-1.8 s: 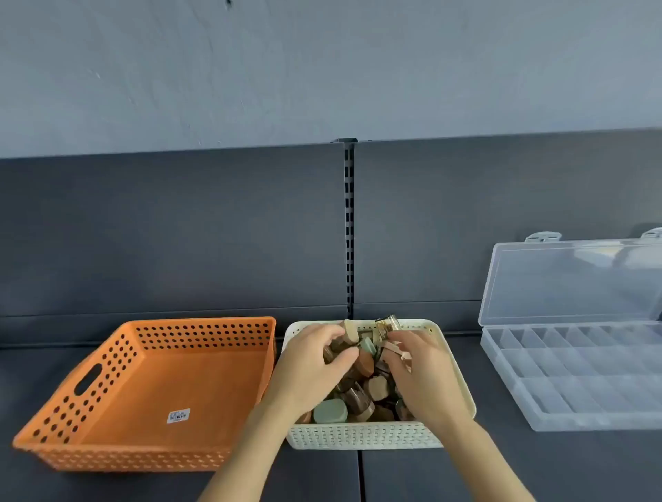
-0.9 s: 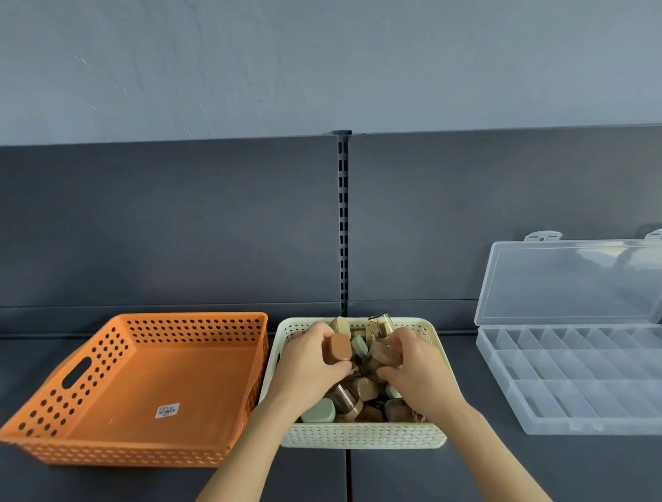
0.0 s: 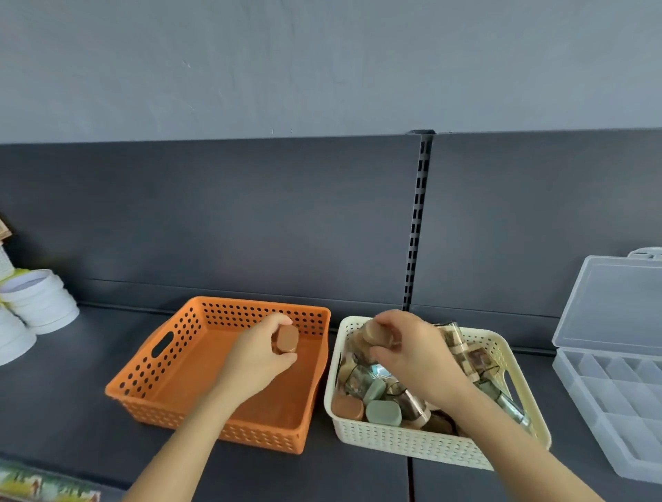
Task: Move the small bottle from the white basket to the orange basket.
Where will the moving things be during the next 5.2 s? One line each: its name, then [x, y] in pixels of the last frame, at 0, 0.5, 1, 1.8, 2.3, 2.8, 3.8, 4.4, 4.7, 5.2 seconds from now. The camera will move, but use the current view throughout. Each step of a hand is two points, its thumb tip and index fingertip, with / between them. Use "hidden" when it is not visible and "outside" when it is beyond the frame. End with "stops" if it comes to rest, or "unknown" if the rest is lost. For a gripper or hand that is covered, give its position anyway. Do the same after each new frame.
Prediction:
small bottle with brown lid: [284, 338] [273, 343] [273, 345] stops
small bottle with tan lid: [370, 336] [298, 336] [305, 352] stops
small bottle with beige lid: [402, 333] [402, 333] [402, 333] [404, 336] [340, 312] [259, 363] [252, 377] stops
small bottle with beige lid: [448, 334] [448, 334] [448, 334] [445, 335] [392, 319] [300, 354] hidden hidden [301, 379] [301, 379]
small bottle with green lid: hidden hidden [365, 386] [365, 386] [365, 386] [365, 385] [366, 384] [355, 348] [302, 339] [241, 364]
small bottle with green lid: hidden [415, 356] [415, 356] [415, 356] [415, 356] [415, 356] [412, 356] [399, 338] [351, 329] [285, 358]
left hand: [297, 353]/[296, 321] [277, 357]/[278, 326] [298, 339]/[302, 299] [394, 345]/[415, 319] [344, 325]/[351, 292] [267, 384]/[271, 351] [355, 382]/[387, 360] [356, 357]/[375, 324] [306, 349]/[308, 329] [237, 372]/[247, 345]
right hand: [374, 346]/[366, 322] [307, 338]/[305, 337] [332, 329]/[329, 320] [441, 343]/[440, 315] [383, 323]/[384, 298] [293, 366]/[296, 343] [415, 358]/[411, 333] [403, 345]/[402, 317] [354, 339]/[353, 311] [282, 362]/[278, 342]

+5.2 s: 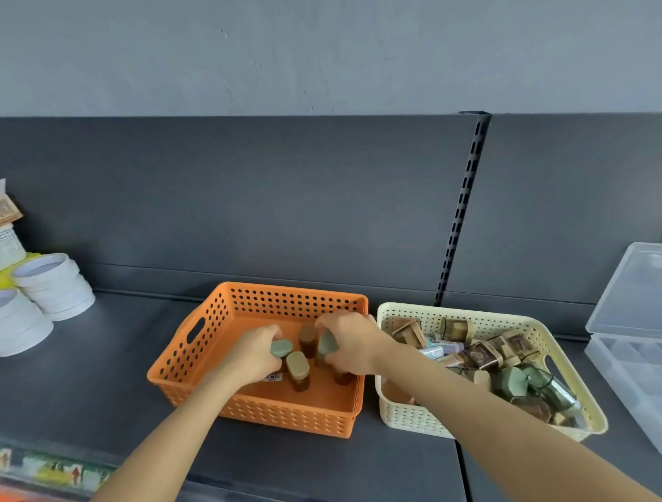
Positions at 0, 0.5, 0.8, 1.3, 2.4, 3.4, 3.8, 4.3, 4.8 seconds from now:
small bottle with green lid: [327, 345] [325, 350] [323, 353] [321, 358] stops
small bottle with green lid: [435, 397] [435, 397] [435, 397] [437, 395] [261, 321] [250, 335] stops
small bottle with tan lid: [465, 392] [465, 392] [465, 392] [466, 376] [308, 298] [294, 320] [289, 328] stops
small bottle with tan lid: [408, 333] [408, 333] [408, 333] [408, 333] [408, 333] [408, 333] [410, 333] [415, 333] [381, 306]
small bottle with beige lid: hidden hidden hidden hidden hidden [424, 376] [422, 374] [447, 335] [428, 317]
left hand: [275, 359]/[282, 332] [353, 343]/[363, 311] [409, 379]/[422, 351] [458, 421]/[441, 387] [260, 320]/[265, 308] [357, 327]/[356, 292] [410, 333]/[412, 313] [414, 338]/[413, 316] [380, 315]/[379, 297]
right hand: [327, 349]/[319, 328] [385, 326]/[373, 299] [442, 367]/[426, 340] [464, 395]/[443, 355] [301, 306]/[302, 284] [409, 319]/[408, 299] [422, 375]/[431, 367] [449, 341]/[449, 319] [429, 317]/[432, 299]

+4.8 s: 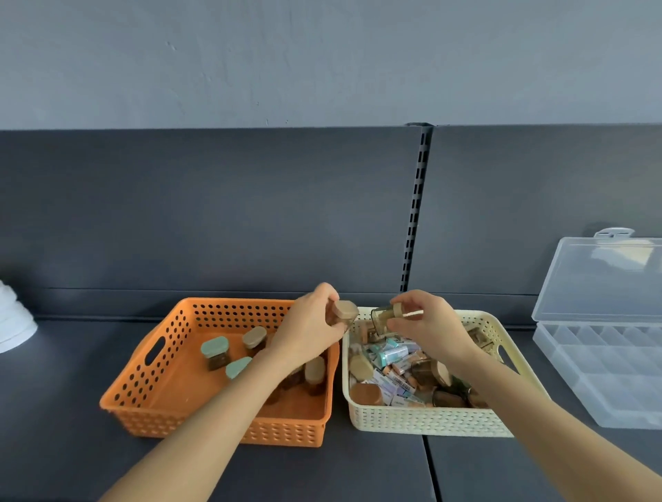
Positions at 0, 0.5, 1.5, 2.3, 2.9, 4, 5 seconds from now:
small bottle with tan lid: [342, 312] [227, 342] [191, 382] [185, 381] stops
small bottle with beige lid: [387, 318] [286, 355] [222, 328] [248, 332] stops
small bottle with brown lid: [366, 393] [366, 393] [366, 393] [366, 393] [363, 393] [239, 343] hidden
small bottle with tan lid: hidden hidden hidden [423, 372] [428, 370] [308, 338] [289, 356]
left hand: [342, 320]/[340, 302] [222, 357]/[235, 336] [204, 369]/[201, 324] [364, 365]/[367, 328] [377, 398]/[391, 377] [252, 351]/[258, 326] [289, 345]/[286, 298]
right hand: [388, 318]/[390, 300] [288, 361]/[278, 342] [236, 325]/[234, 319] [399, 336]/[394, 312] [431, 374]/[426, 353] [305, 346]/[306, 337] [306, 335]/[303, 305]

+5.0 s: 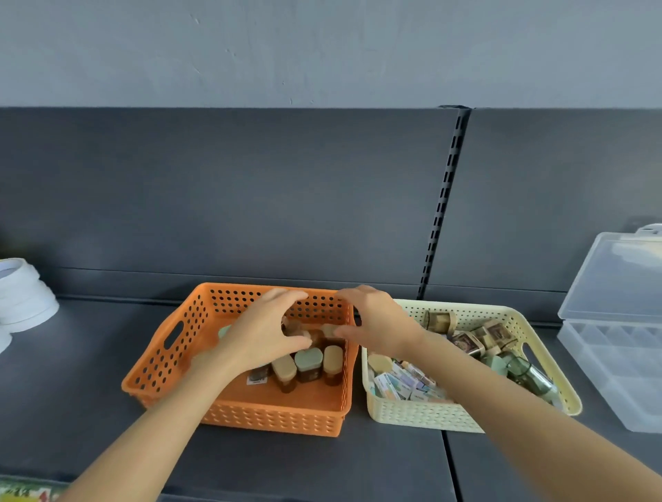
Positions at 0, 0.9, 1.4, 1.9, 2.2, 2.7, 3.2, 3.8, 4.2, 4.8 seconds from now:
small bottle with brown lid: hidden [472, 397] [473, 394] [433, 343] [382, 318] [292, 322] [290, 326] stops
small bottle with green lid: hidden [520, 366] [522, 363] [498, 334] [454, 325] [350, 309] [331, 327] [335, 331] stops
small bottle with beige lid: [380, 363] [380, 363] [380, 363] [380, 363] [380, 363] [380, 363] [380, 363] [380, 363] [387, 358] [412, 341]
small bottle with green lid: [499, 373] [499, 373] [499, 373] [499, 373] [499, 373] [499, 373] [499, 373] hidden hidden [488, 365]
left hand: [313, 334]/[311, 287] [453, 381]/[471, 357] [469, 393]/[474, 398] [438, 353]/[446, 332] [391, 326]/[395, 308] [297, 331]/[301, 306] [299, 332]/[298, 298] [381, 339]/[383, 299] [395, 358]/[395, 331] [422, 346]/[425, 316]
right hand: [331, 325]/[327, 294] [514, 373]/[500, 347] [526, 373]/[500, 340] [490, 343]/[492, 312] [443, 326]/[438, 307] [347, 318]/[338, 295] [331, 333]/[328, 311] [421, 329]/[415, 295] [471, 365]/[461, 335] [490, 367]/[469, 346]

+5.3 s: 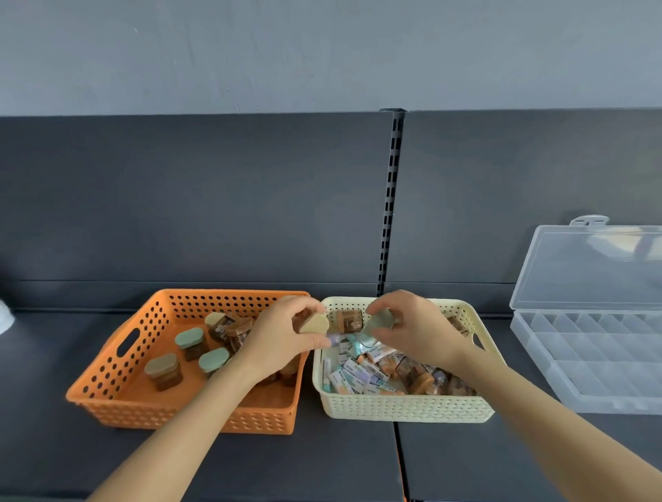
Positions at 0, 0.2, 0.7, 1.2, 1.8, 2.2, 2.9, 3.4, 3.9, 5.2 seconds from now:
small bottle with beige lid: [313, 325] [271, 329] [209, 368] [222, 344] [225, 353] [227, 359] stops
small bottle with green lid: [379, 322] [327, 323] [260, 347] [253, 335] [256, 338] stops
small bottle with brown lid: [422, 384] [422, 384] [422, 384] [422, 384] [422, 384] [422, 384] [408, 375] [368, 335] [290, 330] hidden
small bottle with tan lid: hidden hidden hidden hidden hidden hidden [422, 351] [403, 352] [332, 326] [275, 392]
left hand: [331, 337]/[327, 308] [286, 337]/[288, 310] [225, 379]/[224, 348] [237, 351]/[221, 326] [309, 338]/[301, 297] [364, 348]/[363, 315] [395, 374]/[408, 358] [370, 344]/[379, 325] [293, 341]/[299, 308] [299, 359]/[297, 326]
right hand: [374, 324]/[364, 308] [320, 324]/[314, 307] [252, 353]/[240, 328] [244, 347]/[238, 313] [322, 339]/[319, 301] [407, 342]/[401, 313] [422, 360]/[414, 332] [406, 365]/[404, 341] [327, 337]/[322, 313] [324, 343]/[325, 331]

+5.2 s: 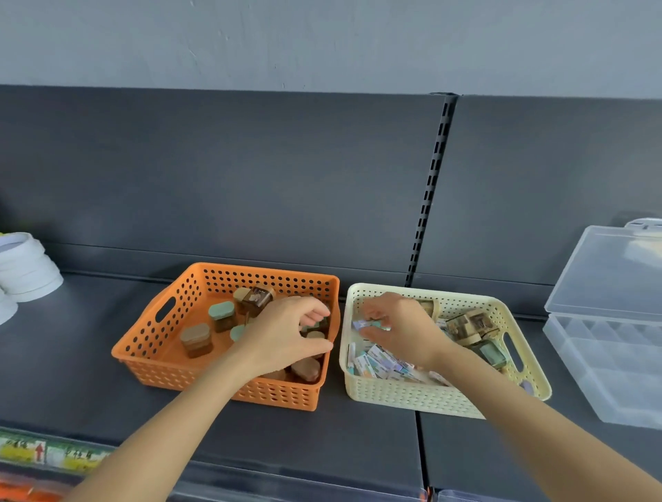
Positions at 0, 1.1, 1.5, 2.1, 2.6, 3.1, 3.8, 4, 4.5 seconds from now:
small bottle with brown lid: hidden [383, 314] [391, 302] [300, 286] [291, 309] [291, 318] [292, 330] stops
small bottle with beige lid: hidden [428, 311] [428, 301] [347, 288] [318, 306] [324, 303] stops
left hand: [333, 339]/[333, 308] [374, 314]/[383, 306] [395, 307]/[399, 284] [312, 296]/[313, 268] [298, 317]/[296, 286] [349, 313]/[344, 272] [438, 341]/[438, 307] [439, 336]/[459, 315] [452, 334]/[463, 321]
right hand: [358, 327]/[359, 316] [436, 315]/[433, 297] [430, 303]/[428, 289] [347, 289]/[347, 267] [313, 303]/[309, 293] [379, 305]/[379, 275] [500, 344]/[490, 320] [509, 344]/[490, 319] [510, 349]/[481, 326]

